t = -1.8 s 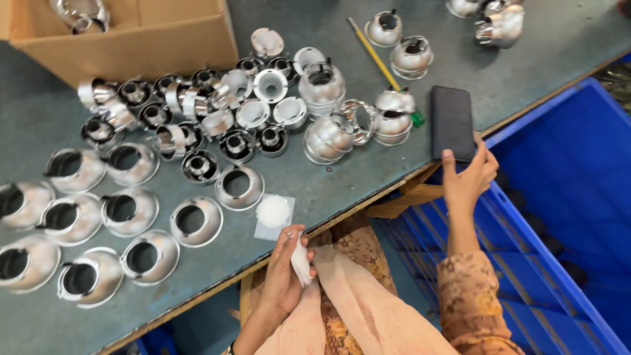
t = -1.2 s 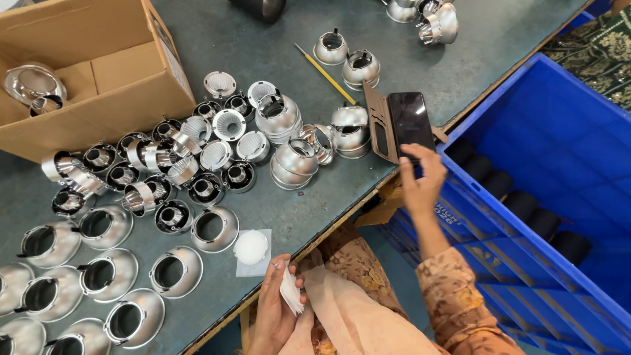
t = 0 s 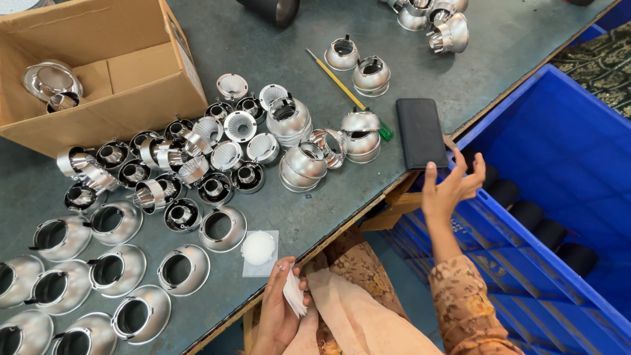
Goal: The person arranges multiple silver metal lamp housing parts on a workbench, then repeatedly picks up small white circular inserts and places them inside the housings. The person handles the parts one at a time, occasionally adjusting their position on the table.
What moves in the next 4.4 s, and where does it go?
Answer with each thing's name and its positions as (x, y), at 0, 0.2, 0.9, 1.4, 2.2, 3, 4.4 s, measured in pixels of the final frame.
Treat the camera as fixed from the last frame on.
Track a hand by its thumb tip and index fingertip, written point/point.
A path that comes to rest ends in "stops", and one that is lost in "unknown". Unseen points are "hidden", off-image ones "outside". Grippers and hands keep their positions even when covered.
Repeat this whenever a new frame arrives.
stack of white papers with discs: (294, 293) (295, 294) (256, 285) (254, 289) (244, 290) (244, 288) (240, 286)
left hand: (283, 265)/(293, 260) (285, 266)/(294, 259) (227, 269)/(243, 270) (225, 274)/(240, 257) (217, 279)/(236, 255) (223, 274)/(233, 257) (215, 271)/(228, 248)
right hand: (429, 163)/(455, 149) (414, 176)/(428, 164) (276, 302)/(275, 285) (276, 286)/(277, 280) (265, 307)/(262, 304) (258, 295)/(258, 292) (254, 288)/(253, 286)

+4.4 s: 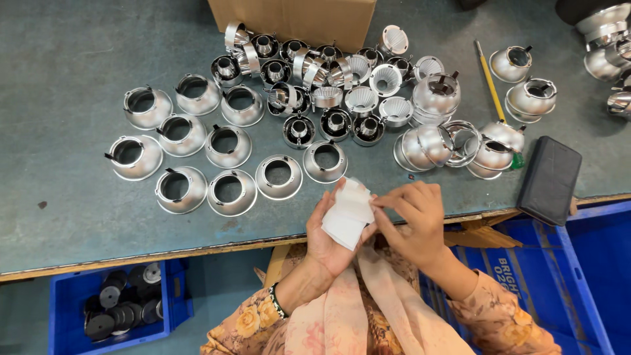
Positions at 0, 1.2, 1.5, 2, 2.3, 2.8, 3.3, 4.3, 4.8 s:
stack of white papers with discs: (347, 217) (349, 192) (349, 190) (352, 181) (349, 188) (354, 183) (355, 188) (358, 188) (354, 195)
loose white tissue sheets: hidden hidden hidden hidden (363, 156) (453, 148) (403, 192) (404, 187) (394, 192)
left hand: (326, 193)/(344, 181) (326, 174)/(342, 161) (327, 170)/(346, 158) (331, 165)/(356, 154) (332, 163)/(353, 150) (333, 170)/(346, 156) (336, 172)/(348, 155) (337, 170)/(359, 159) (333, 174)/(352, 158)
right hand: (366, 225)/(370, 222) (384, 178)/(384, 173) (384, 172)/(386, 166) (380, 160)/(384, 155) (385, 145)/(389, 140) (465, 115)/(460, 116) (382, 171)/(386, 168) (387, 160)/(390, 154) (374, 168)/(379, 165)

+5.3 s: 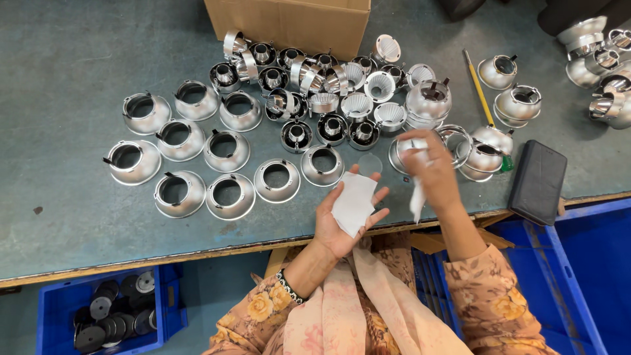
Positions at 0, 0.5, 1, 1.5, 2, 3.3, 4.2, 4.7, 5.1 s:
phone in black flip case: (537, 182) (537, 182) (549, 182) (554, 180) (564, 187) (544, 185) stops
loose white tissue sheets: (417, 182) (443, 200) (507, 240) (518, 246) (523, 238) (493, 247) (402, 227) (398, 216) (403, 197)
left hand: (338, 183)/(356, 167) (339, 188)/(354, 170) (346, 190)/(361, 175) (342, 191)/(354, 175) (341, 192)/(356, 176) (344, 194)/(360, 180) (340, 195)/(358, 181) (336, 190)/(349, 176) (333, 183)/(347, 166)
right hand: (404, 157)/(400, 139) (440, 161)/(441, 155) (547, 218)/(552, 218) (553, 219)/(549, 209) (547, 204)/(540, 191) (511, 207)/(518, 197) (377, 193)/(378, 190) (384, 181)/(386, 181) (402, 169)/(399, 172)

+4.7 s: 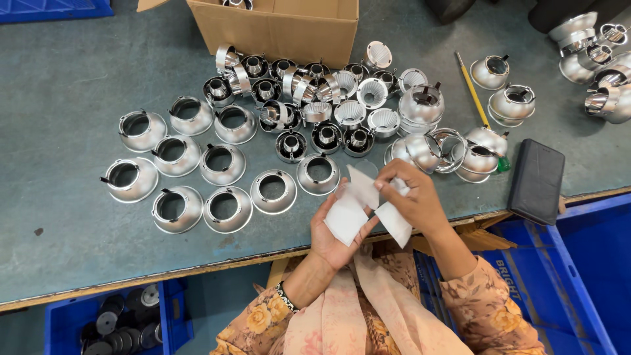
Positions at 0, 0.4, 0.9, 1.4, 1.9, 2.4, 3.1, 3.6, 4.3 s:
stack of white papers with discs: (346, 217) (345, 208) (344, 208) (346, 210) (350, 214) (346, 222) (359, 223) (350, 230) (358, 226)
loose white tissue sheets: (394, 217) (399, 197) (411, 198) (371, 212) (401, 204) (377, 214) (488, 225) hidden hidden
left hand: (332, 193)/(345, 178) (329, 186)/(343, 169) (326, 186)/(343, 169) (329, 189)/(346, 178) (333, 192)/(346, 182) (332, 198)/(347, 191) (345, 200)/(358, 193) (336, 208)/(348, 199) (345, 204)/(358, 198)
right hand: (379, 183)/(381, 183) (397, 170)/(394, 172) (414, 164)/(407, 163) (372, 197)/(372, 188) (415, 180)/(407, 184) (394, 201)/(380, 204) (487, 227)/(494, 220) (459, 215)/(462, 201) (458, 220)/(469, 189)

